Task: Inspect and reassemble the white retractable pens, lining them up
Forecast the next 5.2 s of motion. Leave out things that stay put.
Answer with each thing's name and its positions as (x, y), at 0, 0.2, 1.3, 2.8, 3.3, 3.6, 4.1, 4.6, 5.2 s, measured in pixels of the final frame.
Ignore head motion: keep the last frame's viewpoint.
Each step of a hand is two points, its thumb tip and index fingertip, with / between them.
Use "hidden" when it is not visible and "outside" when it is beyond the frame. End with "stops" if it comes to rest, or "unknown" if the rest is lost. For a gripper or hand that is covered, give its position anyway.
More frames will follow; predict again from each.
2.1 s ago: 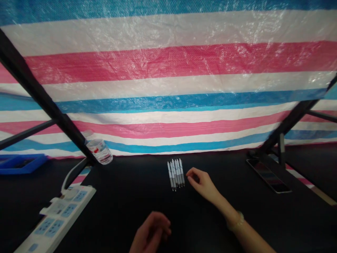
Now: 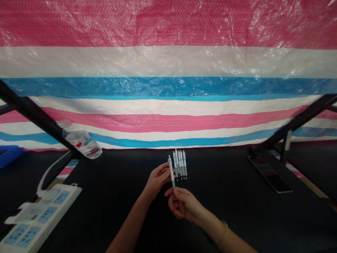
white retractable pen with grey grip: (172, 174) (170, 179) (171, 180) (163, 179) (167, 181) (170, 182) (168, 180) stops
left hand: (172, 171)/(172, 163) (171, 172)/(174, 167) (172, 171)/(172, 169) (160, 164)/(161, 162) (167, 169)/(167, 168) (172, 175)/(171, 175) (168, 170)/(168, 171) stops
right hand: (174, 188)/(167, 195) (173, 193)/(168, 201) (173, 193)/(169, 198) (169, 212)/(170, 208) (169, 207)/(171, 205) (170, 201)/(173, 203) (172, 195)/(170, 202) (172, 193)/(169, 199) (172, 192)/(172, 204)

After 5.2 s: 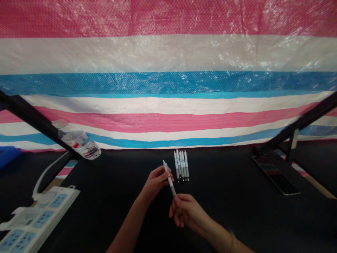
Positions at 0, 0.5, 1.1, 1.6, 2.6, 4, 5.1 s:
white retractable pen with grey grip: (170, 181) (169, 182) (167, 181) (167, 180) (169, 172) (169, 167) (169, 167)
white retractable pen with grey grip: (176, 166) (176, 166) (176, 166) (176, 166) (176, 168) (179, 181) (169, 184)
left hand: (170, 173)/(170, 172) (171, 172)/(167, 160) (169, 170)/(164, 159) (169, 170)/(164, 160) (166, 173)/(175, 169) (168, 172)/(174, 169) (167, 171)/(168, 171)
right hand: (173, 196)/(173, 207) (177, 204)/(170, 197) (181, 200)/(175, 202) (181, 201)/(175, 202) (180, 185)/(177, 185) (186, 192)/(180, 191) (173, 199)/(165, 210)

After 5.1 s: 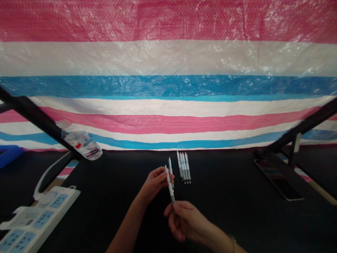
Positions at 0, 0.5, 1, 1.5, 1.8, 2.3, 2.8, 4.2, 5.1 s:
white retractable pen with grey grip: (170, 186) (173, 186) (173, 186) (173, 190) (175, 189) (169, 186) (169, 186) (163, 184) (170, 189)
left hand: (168, 172)/(170, 173) (171, 173)/(171, 174) (172, 173)/(170, 174) (172, 177)/(171, 179) (174, 175)/(171, 178) (168, 170)/(168, 170) (168, 170)/(168, 170) (156, 163)/(156, 162) (168, 171)/(165, 173)
right hand: (174, 202)/(166, 213) (175, 201)/(175, 217) (174, 199)/(174, 214) (174, 213)/(177, 217) (175, 200)/(178, 211) (174, 199)/(169, 202) (174, 200)/(168, 206) (170, 220)/(173, 213) (171, 208)/(176, 208)

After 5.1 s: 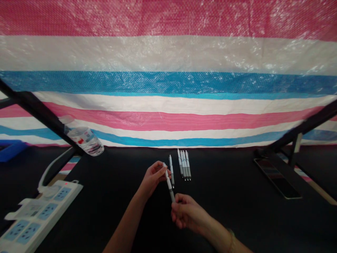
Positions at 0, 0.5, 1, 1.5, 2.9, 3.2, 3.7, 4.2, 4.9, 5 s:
white retractable pen with grey grip: (170, 185) (168, 183) (169, 183) (169, 182) (170, 181) (171, 178) (170, 180) stops
left hand: (168, 168)/(166, 169) (165, 166)/(164, 167) (166, 166)/(165, 166) (166, 167)/(166, 166) (163, 166)/(165, 165) (168, 168)/(169, 161) (172, 170)/(168, 160) (170, 169)/(165, 160) stops
right hand: (171, 203)/(176, 203) (174, 194)/(170, 201) (172, 197)/(172, 205) (175, 193)/(172, 209) (178, 192)/(175, 210) (177, 189)/(169, 204) (179, 186)/(175, 197) stops

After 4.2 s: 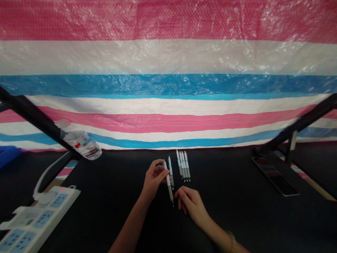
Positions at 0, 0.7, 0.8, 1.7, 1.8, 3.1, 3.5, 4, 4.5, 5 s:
white retractable pen with grey grip: (168, 182) (169, 182) (167, 182) (169, 173) stops
white retractable pen with grey grip: (179, 164) (179, 164) (179, 164) (179, 164) (179, 164) (179, 174) (179, 175) (187, 176) (167, 182) (168, 185)
left hand: (169, 171)/(165, 162) (168, 170)/(164, 162) (168, 169)/(164, 161) (169, 172)/(165, 160) (169, 172)/(168, 162) (171, 178)/(177, 175) (171, 177)/(176, 173) (167, 168)/(167, 164) (163, 168)/(163, 167) (168, 173)/(169, 175)
right hand: (178, 188)/(175, 200) (178, 188)/(175, 200) (178, 188)/(175, 199) (186, 185)/(178, 178) (185, 185)/(176, 175) (177, 195)/(177, 196) (179, 197)/(179, 198) (195, 184)/(198, 184) (176, 197)/(173, 191) (173, 201)/(172, 212)

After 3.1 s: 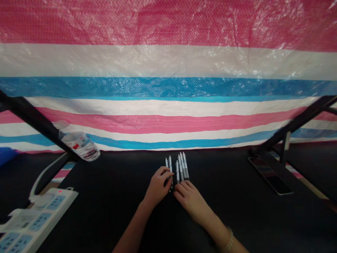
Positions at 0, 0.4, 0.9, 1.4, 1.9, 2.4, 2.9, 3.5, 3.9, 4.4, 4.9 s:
white retractable pen with grey grip: (177, 174) (178, 175) (185, 176) (166, 182) (167, 185) (169, 185) (169, 186) (168, 187) (167, 187) (161, 185) (165, 186)
left hand: (170, 178)/(175, 175) (170, 178)/(175, 174) (165, 169)/(165, 164) (162, 169)/(162, 167) (167, 174)/(168, 176) (167, 171)/(168, 173) (167, 171)/(169, 172) (166, 170)/(168, 172) (166, 170)/(167, 171) (154, 163)/(155, 163) (160, 167)/(161, 167)
right hand: (176, 195)/(176, 197) (177, 197)/(177, 198) (193, 184)/(196, 184) (174, 197)/(172, 191) (172, 201)/(171, 211) (173, 197)/(168, 204) (172, 200)/(169, 204) (172, 201)/(169, 205) (171, 202)/(169, 204) (168, 219)/(170, 213) (168, 216)/(171, 211)

